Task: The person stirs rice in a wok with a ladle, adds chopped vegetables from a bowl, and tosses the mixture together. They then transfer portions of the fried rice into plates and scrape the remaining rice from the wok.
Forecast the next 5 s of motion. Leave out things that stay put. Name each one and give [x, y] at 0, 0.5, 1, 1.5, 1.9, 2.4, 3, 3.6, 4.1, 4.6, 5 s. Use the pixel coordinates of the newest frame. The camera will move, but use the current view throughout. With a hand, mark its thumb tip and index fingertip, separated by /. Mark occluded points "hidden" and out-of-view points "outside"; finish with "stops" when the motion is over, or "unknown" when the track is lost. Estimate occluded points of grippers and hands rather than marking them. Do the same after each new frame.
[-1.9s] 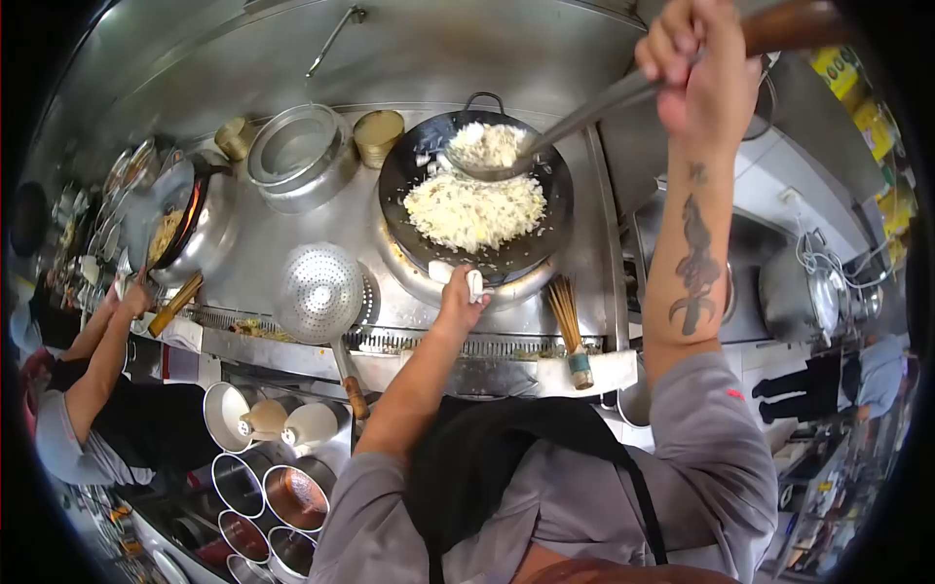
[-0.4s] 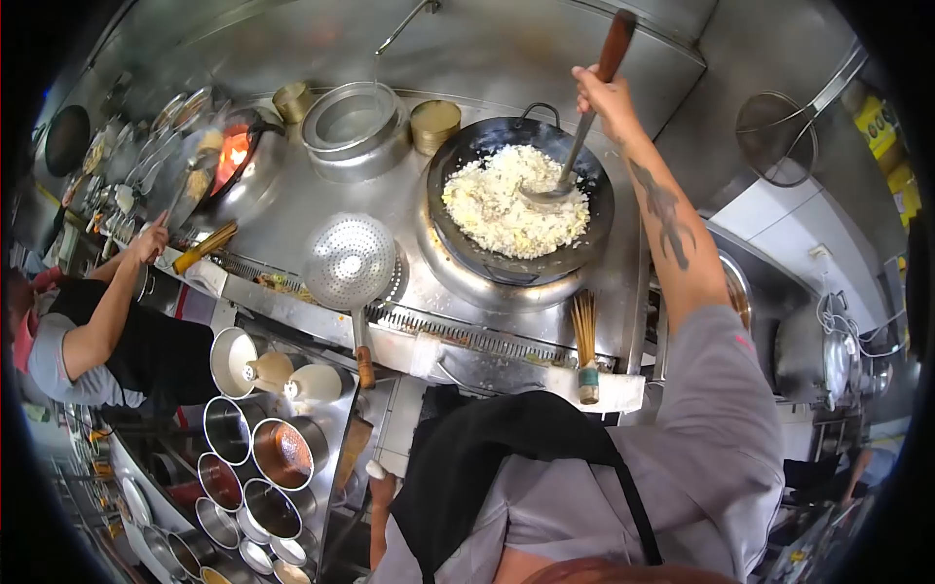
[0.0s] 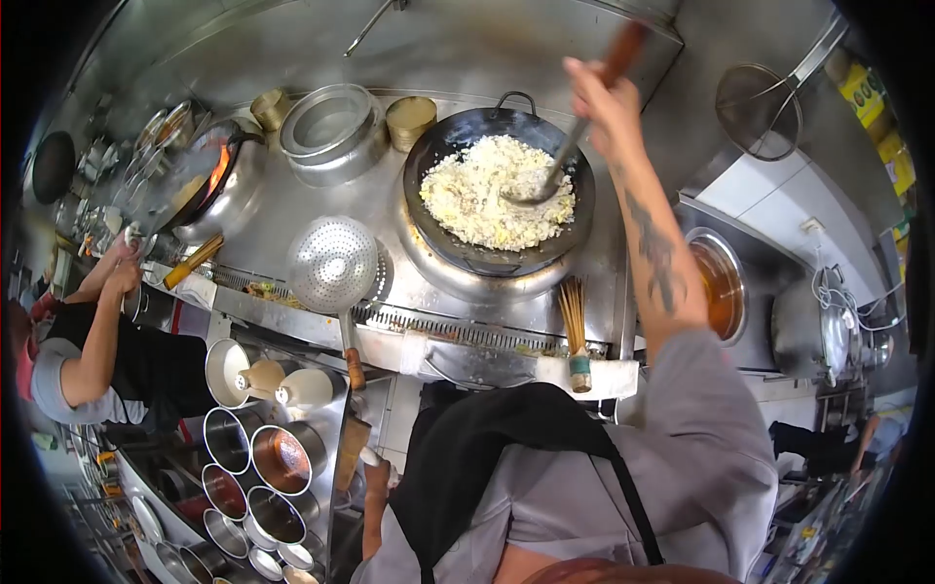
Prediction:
metal ladle with wooden handle: [571, 142] [520, 163] [490, 137] [522, 131] [573, 147] [603, 158] [562, 141] [508, 143] [545, 186] [550, 262] [580, 256]
white cloth: [370, 457] [374, 464] [389, 483] [383, 463] [384, 468] [384, 461] [393, 408] [479, 282] [472, 264] stops
left hand: [388, 462]/[384, 459] [389, 476]/[382, 469] [410, 480]/[401, 471] [399, 471]/[395, 464] [403, 482]/[398, 483] [402, 469]/[399, 468] [407, 420]/[407, 398] [458, 258]/[486, 267] [485, 253]/[487, 257] stops
right hand: [573, 69]/[585, 89] [514, 108]/[520, 121] [478, 76]/[489, 91] [501, 71]/[513, 85] [575, 85]/[579, 97] [608, 98]/[613, 106] [574, 79]/[576, 95] [473, 93]/[485, 106] [535, 167]/[541, 181] [607, 313]/[579, 310] [603, 337]/[608, 309]

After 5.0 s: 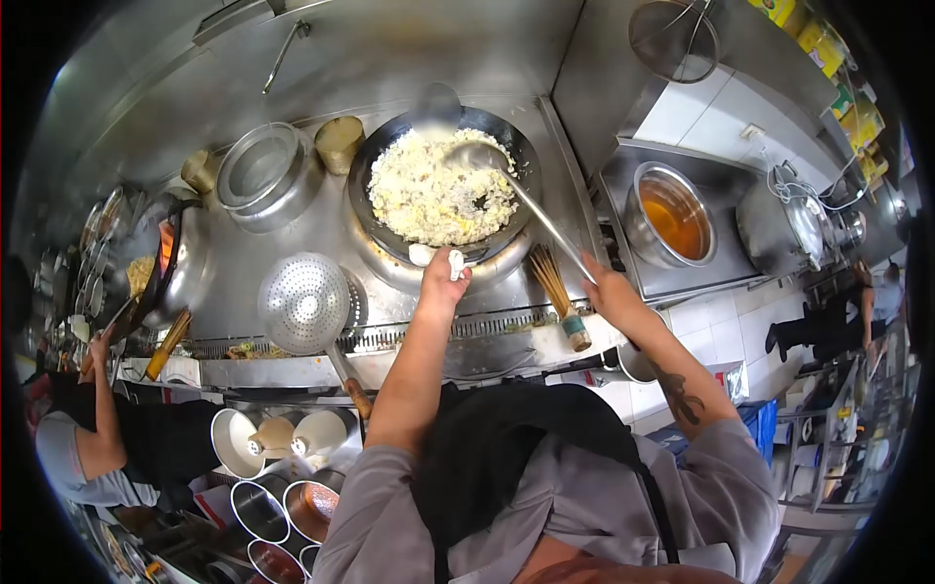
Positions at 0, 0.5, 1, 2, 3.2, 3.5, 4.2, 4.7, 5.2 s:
black wok: [444, 187] [448, 185] [454, 219] [455, 211] [449, 206] [465, 210] [473, 223] [451, 182] [456, 213]
metal ladle with wooden handle: [544, 219] [517, 242] [545, 267] [549, 230] [539, 242] [539, 220] [537, 220] [517, 183] [540, 227]
white cloth: [440, 258] [440, 258] [454, 306] [454, 292] [469, 293] [471, 315] [474, 334] [444, 257] [473, 300]
left hand: [449, 245]/[452, 248] [446, 244]/[452, 246] [465, 286]/[475, 284] [458, 283]/[466, 286] [469, 274]/[484, 274] [475, 304]/[484, 307] [474, 306]/[486, 310] [455, 244]/[457, 249] [477, 280]/[486, 279]
right hand: [589, 288]/[586, 260] [556, 277]/[551, 258] [611, 300]/[598, 279] [609, 270]/[604, 246] [598, 280]/[587, 257] [595, 260]/[589, 239] [594, 259]/[587, 236] [532, 208]/[534, 204] [598, 255]/[591, 238]

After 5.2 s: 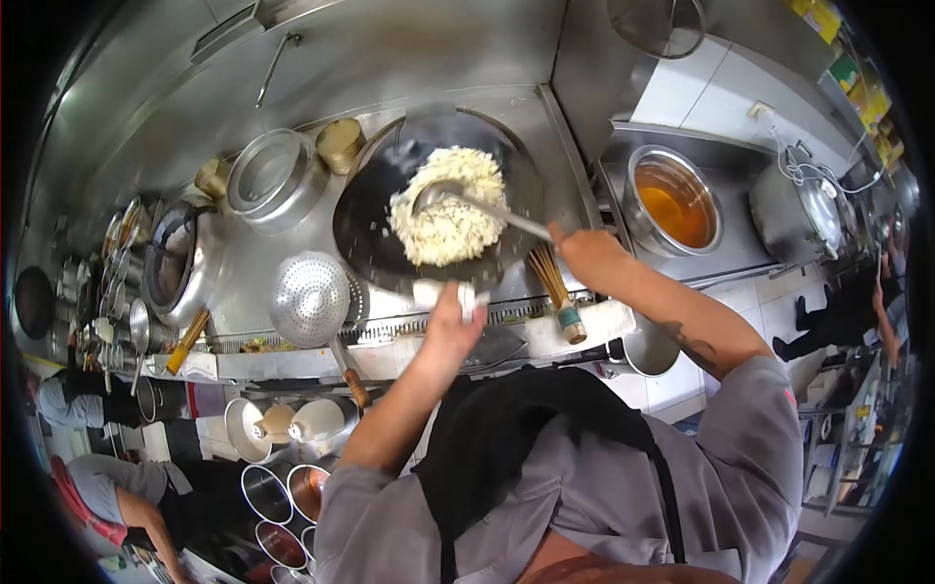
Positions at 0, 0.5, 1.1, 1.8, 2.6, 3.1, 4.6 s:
black wok: [431, 210] [446, 216] [452, 221] [440, 231] [435, 183] stops
metal ladle with wooden handle: [514, 220] [518, 244] [515, 234] [535, 271] [515, 157] [518, 215] [563, 179]
white cloth: [450, 295] [449, 302] [455, 338] [441, 299] [432, 253] stops
left hand: [455, 275]/[462, 274] [449, 285]/[462, 290] [460, 316]/[470, 315] [448, 279]/[458, 280] [438, 240]/[441, 243] [445, 251]/[452, 252] [439, 243]/[442, 245]
right hand: [576, 247]/[569, 229] [574, 271]/[566, 253] [571, 268]/[567, 254] [612, 293]/[596, 268] [542, 188]/[545, 179] [569, 251]/[565, 231] [610, 214]/[606, 198]

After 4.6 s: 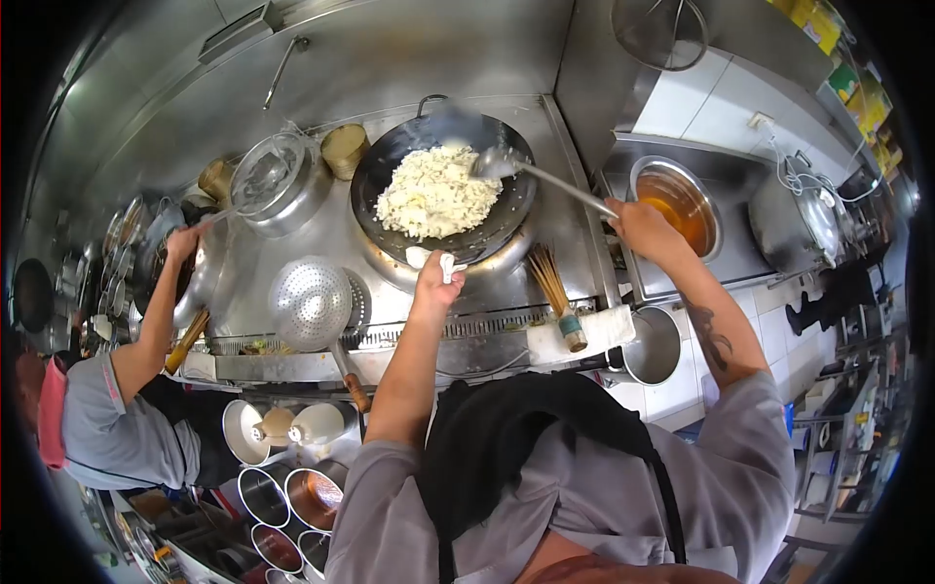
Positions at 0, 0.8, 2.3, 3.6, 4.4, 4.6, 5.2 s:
black wok: [443, 190] [436, 215] [441, 187] [457, 207] [449, 202] [442, 185] [435, 185]
metal ladle with wooden handle: [567, 188] [520, 239] [521, 162] [526, 219] [538, 189] [528, 204] [473, 95]
white cloth: [434, 261] [454, 291] [432, 260] [464, 308] [442, 295] [435, 261] [404, 357]
left hand: [443, 250]/[445, 252] [454, 276]/[465, 277] [442, 248]/[444, 251] [463, 296]/[473, 296] [444, 284]/[453, 286] [440, 249]/[446, 251] [420, 356]/[414, 346]
right hand: [612, 224]/[608, 207] [573, 268]/[565, 251] [542, 196]/[547, 192] [577, 254]/[573, 240] [588, 239]/[582, 213] [571, 236]/[556, 226] [453, 28]/[468, 43]

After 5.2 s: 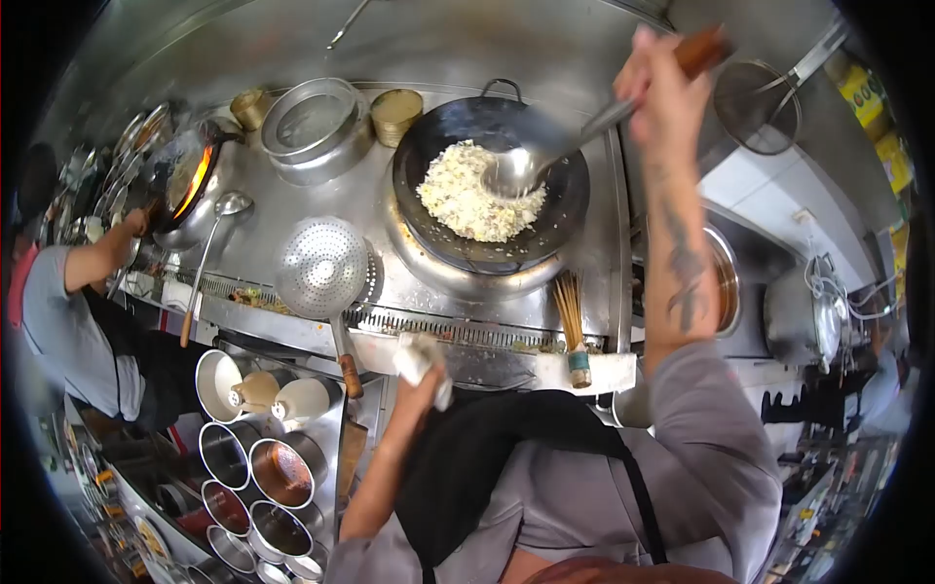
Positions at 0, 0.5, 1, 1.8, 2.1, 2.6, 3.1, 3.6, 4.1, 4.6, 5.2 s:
metal ladle with wooden handle: [599, 124] [522, 142] [502, 141] [530, 176] [589, 181] [619, 155] [549, 168] [533, 114] [552, 142] [517, 151] [490, 153]
white cloth: [419, 362] [385, 513] [378, 483] [382, 486] [379, 478] [373, 467] [383, 484] [385, 486] [376, 445] [452, 323] [468, 262]
left hand: [438, 366]/[432, 352] [388, 479]/[380, 475] [397, 481]/[391, 476] [400, 484]/[401, 484] [395, 481]/[395, 482] [394, 471]/[393, 477] [402, 485]/[399, 482] [401, 482]/[401, 480] [388, 446]/[398, 441] [425, 296]/[460, 305] [481, 249]/[486, 256]
right hand: [604, 46]/[613, 67] [521, 67]/[535, 80] [471, 71]/[491, 82] [518, 110]/[526, 125] [591, 114]/[604, 130] [651, 98]/[654, 109] [564, 105]/[571, 120] [516, 51]/[527, 66] [555, 77]/[566, 93] [519, 83]/[523, 98] [459, 121]/[467, 129]

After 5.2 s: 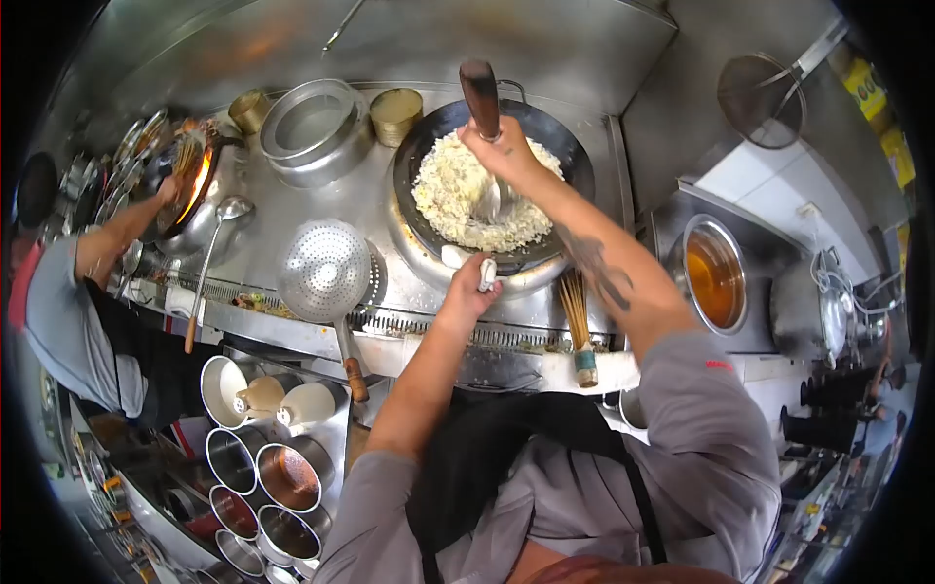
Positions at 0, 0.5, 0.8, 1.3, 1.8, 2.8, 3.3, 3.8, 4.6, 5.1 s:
black wok: [494, 185] [495, 243] [497, 243] [496, 212] [494, 185] stops
metal ladle with wooden handle: [491, 153] [575, 131] [557, 143] [553, 189] [563, 161] [508, 153] [586, 163] [603, 158] [562, 115] [520, 145]
white cloth: [472, 264] [475, 324] [470, 361] [478, 320] [484, 287] [399, 489] [389, 476] [386, 456] [398, 488] [387, 483]
left hand: [484, 250]/[489, 257] [487, 297]/[497, 302] [482, 330]/[491, 334] [483, 311]/[492, 317] [471, 263]/[483, 276] [410, 483]/[406, 484] [409, 479]/[405, 481] [408, 467]/[404, 470] [414, 492]/[410, 492] [405, 492]/[401, 487]
right hand: [459, 122]/[467, 130] [613, 29]/[612, 51] [570, 49]/[582, 73] [562, 106]/[572, 124] [565, 107]/[579, 121] [494, 90]/[510, 103] [597, 94]/[603, 108] [615, 98]/[625, 114] [575, 52]/[582, 66] [516, 78]/[523, 92]

